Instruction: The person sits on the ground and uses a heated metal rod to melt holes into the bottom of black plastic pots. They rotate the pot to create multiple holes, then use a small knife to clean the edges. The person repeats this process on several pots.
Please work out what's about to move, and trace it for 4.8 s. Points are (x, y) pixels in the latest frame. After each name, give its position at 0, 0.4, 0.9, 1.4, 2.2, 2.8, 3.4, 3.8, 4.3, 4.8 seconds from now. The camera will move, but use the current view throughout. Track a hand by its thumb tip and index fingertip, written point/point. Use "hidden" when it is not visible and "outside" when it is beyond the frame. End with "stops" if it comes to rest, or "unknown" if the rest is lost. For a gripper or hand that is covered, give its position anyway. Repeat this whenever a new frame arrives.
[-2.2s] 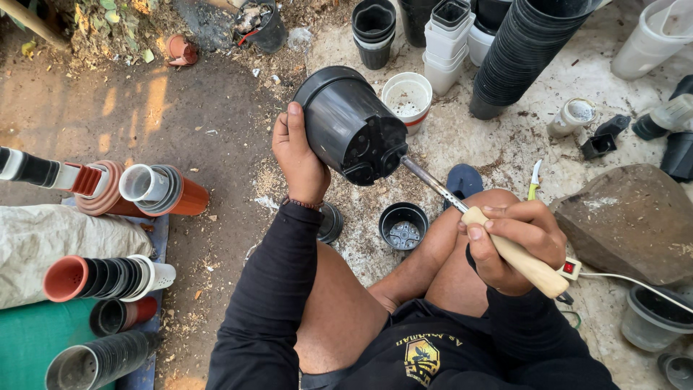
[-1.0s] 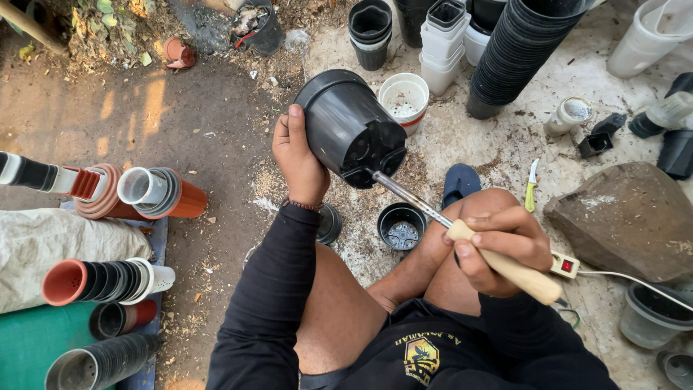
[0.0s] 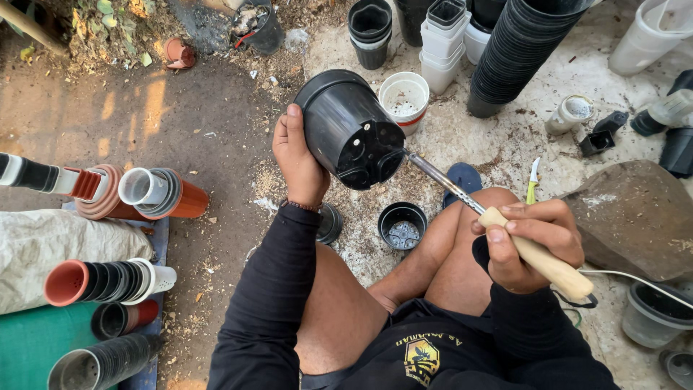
right hand: (497, 224)/(514, 222) (495, 221)/(511, 221) (493, 218)/(509, 217) (496, 214)/(510, 213) (491, 208)/(508, 208) (487, 206)/(502, 207) (495, 207)/(511, 207) (497, 209)/(513, 209) (488, 209)/(504, 211) (484, 208)/(499, 209)

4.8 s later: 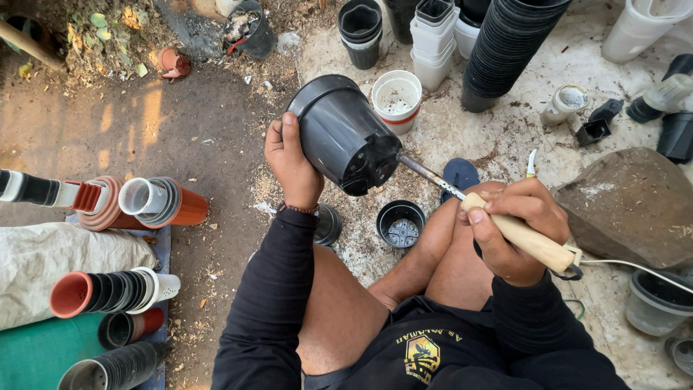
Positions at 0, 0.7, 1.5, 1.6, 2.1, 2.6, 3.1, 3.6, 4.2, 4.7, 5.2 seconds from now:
black plastic pot: (343, 133) (345, 133) (344, 134) (345, 135) (341, 135) (345, 141) (296, 154) (325, 182) (373, 197) (373, 204) (365, 200)
soldering iron with wooden handle: (484, 211) (487, 212) (484, 217) (485, 217) (505, 212) (542, 181) (657, 196) (626, 215) (613, 215) (617, 218) (622, 213)
left hand: (286, 118)/(297, 130) (287, 117)/(298, 130) (286, 115)/(300, 130) (286, 116)/(300, 132) (283, 113)/(308, 111) (291, 113)/(325, 106) (253, 142)/(287, 135) (297, 151)/(325, 153) (318, 159)/(348, 161) (316, 164)/(343, 164) (307, 163)/(336, 160)
right hand: (476, 203)/(491, 204) (480, 205)/(495, 206) (477, 212)/(494, 211) (478, 211)/(495, 210) (509, 215)/(528, 210) (554, 188)/(571, 186) (692, 203)/(684, 200) (665, 203)/(650, 205) (647, 198)/(620, 205) (650, 202)/(620, 211) (566, 181)/(560, 172)

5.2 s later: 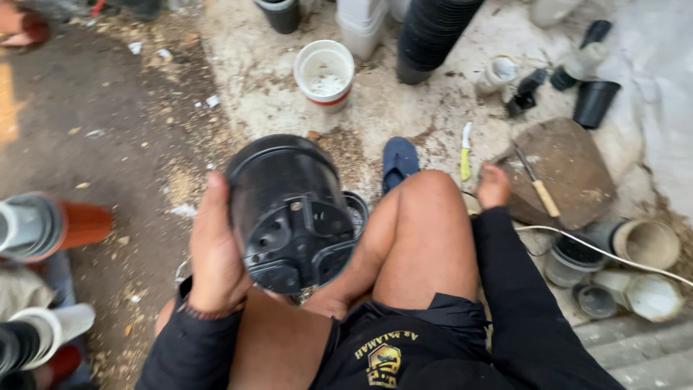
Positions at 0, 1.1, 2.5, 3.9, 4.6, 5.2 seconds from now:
black plastic pot: (290, 213) (237, 212) (262, 225) (276, 223) (306, 207) (266, 222)
small knife with yellow-green handle: (466, 151) (469, 117) (382, 242) (419, 232) (366, 198) (374, 255)
left hand: (209, 178)/(248, 168) (154, 202)/(200, 184) (170, 202)/(205, 193) (195, 186)/(230, 183) (323, 267)/(257, 174) (307, 257)/(209, 196)
right hand: (486, 156)/(481, 147) (453, 130)/(452, 116) (379, 253)/(375, 219) (382, 254)/(378, 205) (329, 262)/(332, 154) (374, 267)/(366, 240)

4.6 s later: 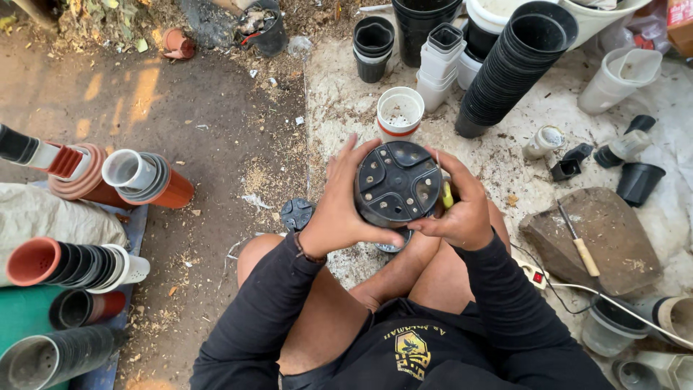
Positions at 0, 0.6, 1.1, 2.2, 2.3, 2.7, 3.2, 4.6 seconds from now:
black plastic pot: (397, 184) (376, 177) (370, 173) (365, 168) (367, 169) (365, 170) (371, 171) (385, 194)
small knife with yellow-green handle: (446, 190) (441, 241) (430, 235) (441, 227) (442, 230) (440, 230) (444, 224) (456, 237)
left hand: (393, 243)/(369, 149) (390, 221)/(352, 140) (388, 219)/(345, 143) (394, 211)/(338, 141) (395, 213)/(340, 144) (395, 211)/(342, 148) (387, 208)/(356, 140) (381, 236)/(382, 151)
right hand: (406, 231)/(429, 148) (442, 246)/(437, 225) (430, 243)/(426, 230) (436, 233)/(437, 223) (437, 235)/(438, 224) (438, 236)/(438, 225) (439, 230)/(449, 220) (455, 251)/(470, 238)

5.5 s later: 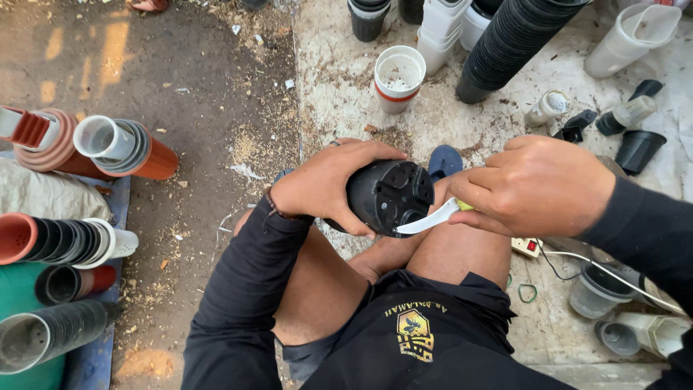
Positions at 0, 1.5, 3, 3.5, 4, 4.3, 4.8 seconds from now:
black plastic pot: (386, 198) (303, 84) hidden hidden hidden hidden hidden
small knife with yellow-green handle: (444, 212) (420, 157) (576, 12) (622, 214) (584, 231) stops
black plastic pot with yellow label: (386, 204) (386, 204) (386, 204) (386, 204) (386, 204) (362, 207) (349, 178)
left hand: (369, 235)/(402, 157) (328, 138)/(298, 74) (313, 117)/(314, 91) (268, 128)/(261, 100) (261, 174)/(257, 148) (282, 162)/(275, 134) (259, 141)/(247, 119)
right hand: (456, 225)/(447, 190) (413, 168)/(409, 153) (572, 5)/outside (617, 213)/(626, 213) (527, 165)/(529, 153) (345, 236)/(358, 226) (362, 167)/(358, 175)

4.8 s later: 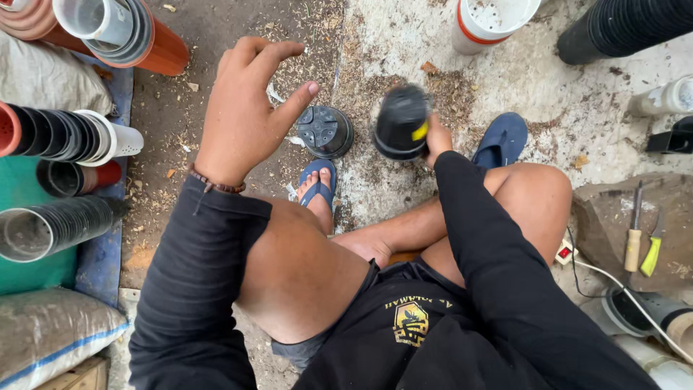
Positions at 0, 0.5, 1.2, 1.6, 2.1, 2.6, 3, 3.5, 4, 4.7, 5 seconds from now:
soldering iron with wooden handle: (633, 227) (633, 227) (633, 227) (633, 227) (633, 223) (658, 191) (628, 232) (596, 240) (590, 237) (586, 239) (604, 247)
black plastic pot with yellow label: (403, 122) (400, 144) (443, 137) (483, 154) (477, 146) (526, 152) (506, 145) (485, 140) (491, 135) (491, 132) (495, 132)
left hand: (313, 90)/(300, 52) (330, 101)/(320, 58) (409, 197)/(446, 93) (437, 191)/(471, 90) (433, 174)/(465, 94) (472, 181)/(509, 103) (475, 172)/(483, 99) (466, 163)/(468, 111) (466, 159)/(479, 113) (460, 154)/(482, 113) (468, 159)/(481, 109)
right hand: (421, 107)/(412, 113) (427, 103)/(413, 115) (473, 96)/(441, 89) (617, 162)/(601, 156) (672, 251)/(635, 234) outside/(690, 210) outside/(686, 243) (645, 277)/(645, 243) (625, 278)/(627, 248) (617, 269)/(624, 250) (638, 287)/(639, 258)

